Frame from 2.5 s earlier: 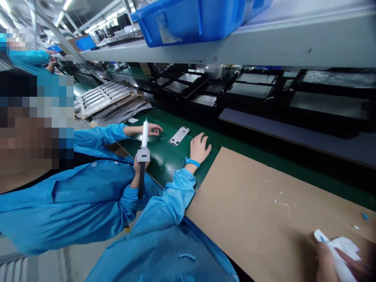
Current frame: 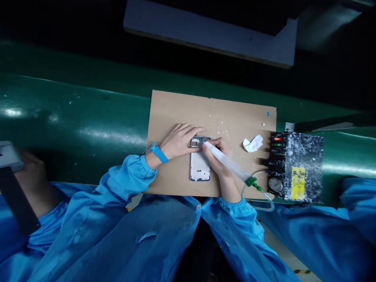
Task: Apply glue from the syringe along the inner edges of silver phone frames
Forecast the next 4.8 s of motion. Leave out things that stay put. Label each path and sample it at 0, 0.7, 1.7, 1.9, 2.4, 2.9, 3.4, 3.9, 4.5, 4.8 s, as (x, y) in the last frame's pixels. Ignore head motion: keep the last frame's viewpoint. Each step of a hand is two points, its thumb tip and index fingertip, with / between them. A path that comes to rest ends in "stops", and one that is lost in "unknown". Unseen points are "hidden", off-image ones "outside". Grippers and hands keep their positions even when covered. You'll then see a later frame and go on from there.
silver phone frame: (200, 159) (200, 159) (200, 158) (201, 158) (198, 151) (195, 146) (194, 149) (199, 154) stops
glue syringe with hose: (228, 163) (227, 162) (228, 162) (229, 162) (255, 191) outside outside (251, 178) (230, 159) (228, 159)
left hand: (199, 146)/(204, 131) (201, 146)/(204, 131) (200, 146)/(203, 131) (201, 147)/(203, 131) (199, 146)/(199, 126) (198, 136)/(196, 126) (200, 138)/(198, 131) (198, 142)/(199, 126) (200, 145)/(198, 135) (199, 145)/(197, 135)
right hand: (204, 144)/(207, 147) (203, 144)/(206, 146) (203, 144)/(206, 145) (204, 144)/(208, 145) (239, 166)/(236, 160) outside/(329, 262) (348, 279)/(316, 249) (226, 157)/(227, 155) (204, 142)/(209, 142) (203, 142)/(207, 142)

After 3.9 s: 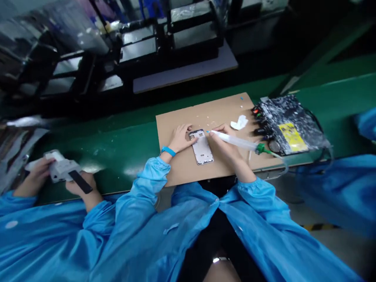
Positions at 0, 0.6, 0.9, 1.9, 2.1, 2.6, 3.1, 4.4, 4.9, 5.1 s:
glue syringe with hose: (236, 141) (220, 137) stops
right hand: (210, 132)/(214, 133) (198, 133)/(203, 134) (197, 134)/(202, 134) (198, 133)/(203, 134) stops

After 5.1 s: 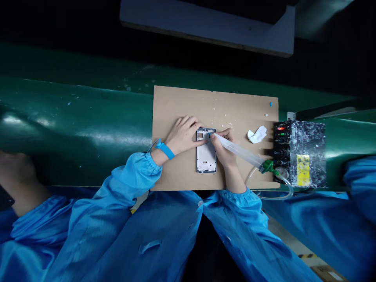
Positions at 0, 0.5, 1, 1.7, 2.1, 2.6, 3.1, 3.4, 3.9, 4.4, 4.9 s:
silver phone frame: (206, 150) (205, 151) (205, 151) (204, 151) (203, 151) (203, 151) (203, 151) (203, 151) (212, 155) (244, 68) (244, 68)
silver phone frame: hidden hidden hidden hidden hidden (101, 98) (101, 98) (101, 98) (101, 98) (101, 98) (125, 90)
glue syringe with hose: (238, 150) (238, 150) (237, 150) (237, 150) (237, 149) (236, 149) (235, 150) (235, 149) (246, 154) (263, 163) (265, 167)
left hand: (205, 140)/(202, 129) (205, 140)/(202, 130) (206, 140)/(202, 130) (206, 140)/(202, 130) (206, 140)/(202, 130) (206, 140)/(202, 130) (205, 139)/(202, 130) (205, 139)/(201, 130) (204, 136)/(202, 123) (152, 82)/(134, 63) (128, 97)/(90, 71)
right hand: (212, 135)/(217, 138) (211, 134)/(216, 138) (211, 134)/(216, 138) (210, 134)/(215, 138) (210, 134)/(215, 137) (210, 134)/(214, 136) (209, 134)/(213, 136) (210, 134)/(214, 135) (222, 132)/(223, 135) (250, 137)/(243, 138) (260, 148)/(258, 146)

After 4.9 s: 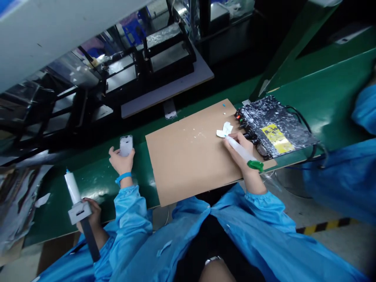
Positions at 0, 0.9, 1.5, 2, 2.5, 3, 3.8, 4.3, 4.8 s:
silver phone frame: (126, 146) (182, 155) (187, 153) (188, 161) stops
glue syringe with hose: (241, 151) (234, 148) (222, 151) (205, 151) (205, 150) (205, 150) (207, 149) (208, 147) (210, 147)
left hand: (133, 149)/(113, 146) (187, 162)/(172, 144) (190, 153)/(179, 137) (192, 160)/(188, 141) stops
right hand: (224, 139)/(227, 138) (228, 148)/(224, 136) (199, 143)/(204, 138) (185, 150)/(192, 147) (185, 149)/(193, 148) (185, 149)/(193, 148) (187, 149)/(196, 147) stops

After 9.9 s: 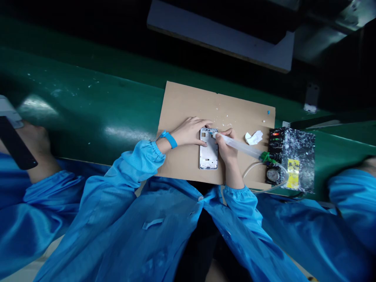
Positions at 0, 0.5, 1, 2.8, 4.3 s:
glue syringe with hose: (240, 146) (240, 146) (240, 147) (239, 146) (258, 170)
right hand: (216, 133)/(221, 137) (216, 133)/(221, 138) (216, 132)/(220, 137) (215, 133)/(220, 136) (242, 150)/(236, 152)

